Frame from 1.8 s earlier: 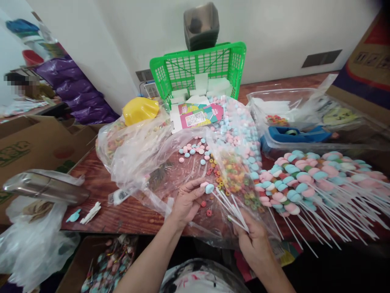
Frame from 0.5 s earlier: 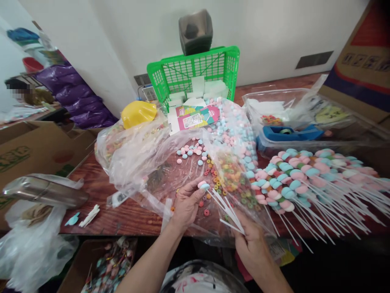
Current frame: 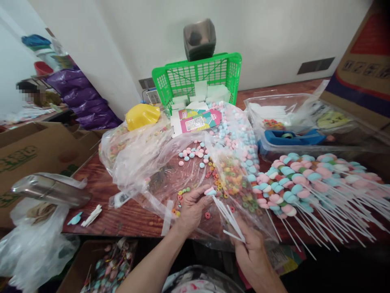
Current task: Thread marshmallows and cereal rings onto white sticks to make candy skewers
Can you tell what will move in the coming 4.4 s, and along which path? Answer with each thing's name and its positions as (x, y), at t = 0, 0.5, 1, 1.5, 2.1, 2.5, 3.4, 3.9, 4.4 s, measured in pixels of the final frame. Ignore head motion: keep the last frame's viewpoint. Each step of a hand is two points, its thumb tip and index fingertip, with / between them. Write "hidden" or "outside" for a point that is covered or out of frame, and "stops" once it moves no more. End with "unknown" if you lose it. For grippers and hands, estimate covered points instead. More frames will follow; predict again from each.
bunch of white sticks: (232, 222) (237, 223) (261, 208) (243, 208) (232, 209) (225, 204) (225, 206) (227, 197) (237, 206)
marshmallow and cereal skewer: (212, 195) (219, 200) (243, 197) (229, 200) (222, 202) (218, 197) (217, 199) (218, 190) (228, 196)
red cereal ring: hidden hidden hidden hidden (205, 175) (205, 178) (205, 182) (216, 187) (226, 193)
left hand: (211, 197)/(210, 186) (222, 205)/(224, 196) (215, 181)/(220, 179) (210, 185)/(213, 184) (205, 177)/(206, 178) (206, 179)/(206, 179) (205, 181)/(206, 182) (211, 181)/(213, 188) (202, 166)/(205, 167)
right hand: (236, 233)/(222, 215) (237, 232)/(226, 218) (245, 212)/(242, 216) (237, 216)/(231, 214) (235, 219)/(226, 216) (230, 215)/(219, 208) (230, 215)/(220, 211) (227, 205)/(220, 199) (237, 214)/(231, 202)

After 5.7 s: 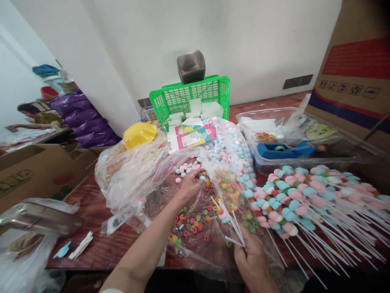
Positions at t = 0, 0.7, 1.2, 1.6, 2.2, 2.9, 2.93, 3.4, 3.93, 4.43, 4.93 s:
bunch of white sticks: (235, 228) (225, 234) (225, 237) (230, 233) (233, 230) (253, 218) (251, 217) (242, 222) (230, 230) (231, 231) (230, 227)
marshmallow and cereal skewer: (224, 216) (214, 221) (214, 224) (216, 224) (218, 222) (236, 209) (235, 209) (228, 212) (217, 219) stops
blue marshmallow: (202, 172) (201, 205) (204, 206) (207, 207) (211, 210) hidden hidden hidden hidden hidden hidden
left hand: (202, 182)/(206, 172) (203, 211)/(201, 199) (203, 211)/(205, 204) (204, 214)/(211, 211) (214, 219)/(214, 205) (218, 205)/(221, 203) (218, 205)/(221, 203) (210, 205)/(209, 210) (205, 200)/(204, 200) (206, 204)/(206, 203) (204, 204)/(207, 204)
right hand: (239, 239)/(228, 223) (237, 247)/(221, 233) (234, 251)/(219, 241) (228, 241)/(220, 241) (226, 241)/(222, 250) (240, 225)/(243, 240) (239, 225)/(242, 240) (236, 232)/(237, 241) (231, 240)/(225, 245) (233, 241)/(223, 238) (228, 239)/(227, 248)

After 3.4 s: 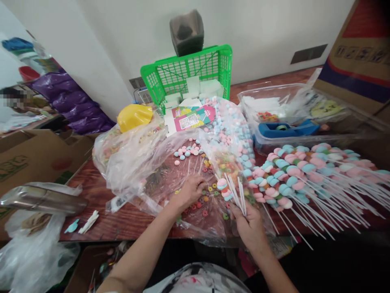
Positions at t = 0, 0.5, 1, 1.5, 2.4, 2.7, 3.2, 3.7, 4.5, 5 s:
bunch of white sticks: (238, 198) (227, 205) (227, 206) (227, 203) (238, 202) (242, 201) (233, 200) (231, 206) (228, 205) (232, 206)
marshmallow and cereal skewer: (225, 190) (214, 196) (214, 197) (214, 198) (216, 201) (226, 196) (221, 195) (218, 195) (217, 195) (220, 196)
orange cereal ring: hidden (202, 182) (201, 186) (203, 186) (210, 192) (223, 186) (216, 186) (212, 187) hidden hidden
pink marshmallow: hidden hidden hidden hidden (171, 164) (171, 164) (186, 158) (201, 174) (207, 183) (213, 186)
left hand: (208, 184)/(207, 189) (203, 179)/(202, 179) (203, 183)/(203, 182) (202, 183)/(205, 183) (214, 195)/(218, 193) (198, 175)/(202, 171) (190, 161)/(192, 159) (203, 175)/(205, 173) (207, 187)/(212, 181) (214, 190)/(220, 186)
right hand: (232, 206)/(232, 214) (227, 213)/(222, 218) (229, 215)/(220, 212) (225, 212)/(223, 220) unknown

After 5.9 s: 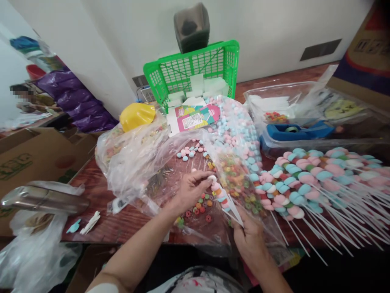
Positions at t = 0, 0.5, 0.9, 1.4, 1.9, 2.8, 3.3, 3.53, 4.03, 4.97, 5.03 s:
bunch of white sticks: (235, 213) (236, 219) (236, 222) (234, 220) (230, 225) (211, 223) (212, 234) (310, 214) (268, 209) (220, 204) (218, 210)
marshmallow and cereal skewer: (222, 197) (221, 201) (223, 203) (222, 202) (223, 209) (193, 204) (191, 215) (283, 192) hidden hidden hidden
white marshmallow: (211, 179) (210, 189) (214, 188) (212, 191) (215, 198) (182, 193) (178, 208) hidden hidden hidden hidden
pink marshmallow: (194, 171) (194, 171) (194, 171) (194, 171) (194, 171) (194, 171) (194, 171) (194, 171) (194, 171) (184, 159) (183, 159)
left hand: (211, 178)/(215, 174) (212, 194)/(214, 188) (213, 189)/(216, 181) (210, 188)/(215, 183) (214, 191)/(215, 194) (179, 178)/(186, 197) (180, 195)/(184, 207) (178, 193)/(192, 187) (201, 204)/(204, 197) (185, 160)/(187, 159) (185, 158)/(186, 157)
right hand: (238, 219)/(227, 207) (239, 224)/(228, 217) (242, 226)/(229, 217) (242, 225)/(229, 217) (240, 231)/(226, 222) (225, 240)/(210, 218) (229, 250)/(213, 228) (336, 231)/(308, 211) unknown

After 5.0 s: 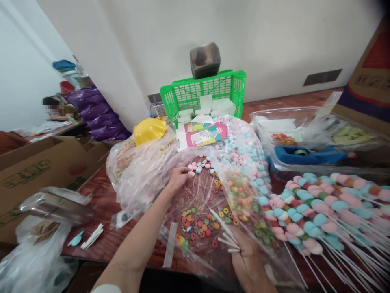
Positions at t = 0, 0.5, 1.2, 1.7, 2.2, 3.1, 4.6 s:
bunch of white sticks: (227, 234) (231, 225) (239, 231) (236, 230) (246, 222) (241, 233) (261, 231)
marshmallow and cereal skewer: hidden hidden (217, 212) (223, 213) (229, 203) (225, 215) (239, 206)
pink marshmallow: (191, 174) (211, 193) (211, 203) (220, 202) (228, 201) hidden hidden
left hand: (193, 174)/(194, 172) (215, 193)/(214, 189) (213, 205)/(213, 199) (222, 215)/(231, 212) (202, 177)/(203, 175) (221, 216)/(225, 210) unknown
right hand: (231, 237)/(219, 226) (233, 232)/(220, 222) (234, 239)/(226, 244) (235, 242)/(228, 244) (244, 235)/(236, 232) (248, 248)/(235, 245) (255, 238)/(245, 226)

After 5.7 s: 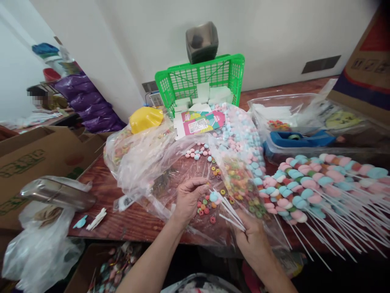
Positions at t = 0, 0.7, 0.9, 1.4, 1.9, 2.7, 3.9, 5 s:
bunch of white sticks: (232, 214) (233, 216) (234, 215) (230, 213) (229, 212) (247, 206) (236, 209) (225, 216)
marshmallow and cereal skewer: (214, 197) (215, 199) (216, 199) (214, 199) (222, 213) (235, 201) (229, 204) (220, 210)
yellow cereal ring: (208, 186) (210, 191) (212, 190) hidden hidden (233, 197) (226, 200) (216, 205)
left hand: (210, 187)/(207, 183) (210, 191)/(209, 188) (212, 192)/(212, 190) (211, 189)/(214, 187) (225, 206)/(229, 209) (207, 172)/(208, 169) (191, 173)/(191, 174) (196, 180)/(199, 179)
right hand: (237, 223)/(228, 224) (238, 224)/(232, 230) (237, 222)/(232, 230) (231, 220)/(224, 225) (227, 219)/(222, 224) (239, 212)/(240, 225) (238, 218)/(227, 213) (234, 224)/(218, 210)

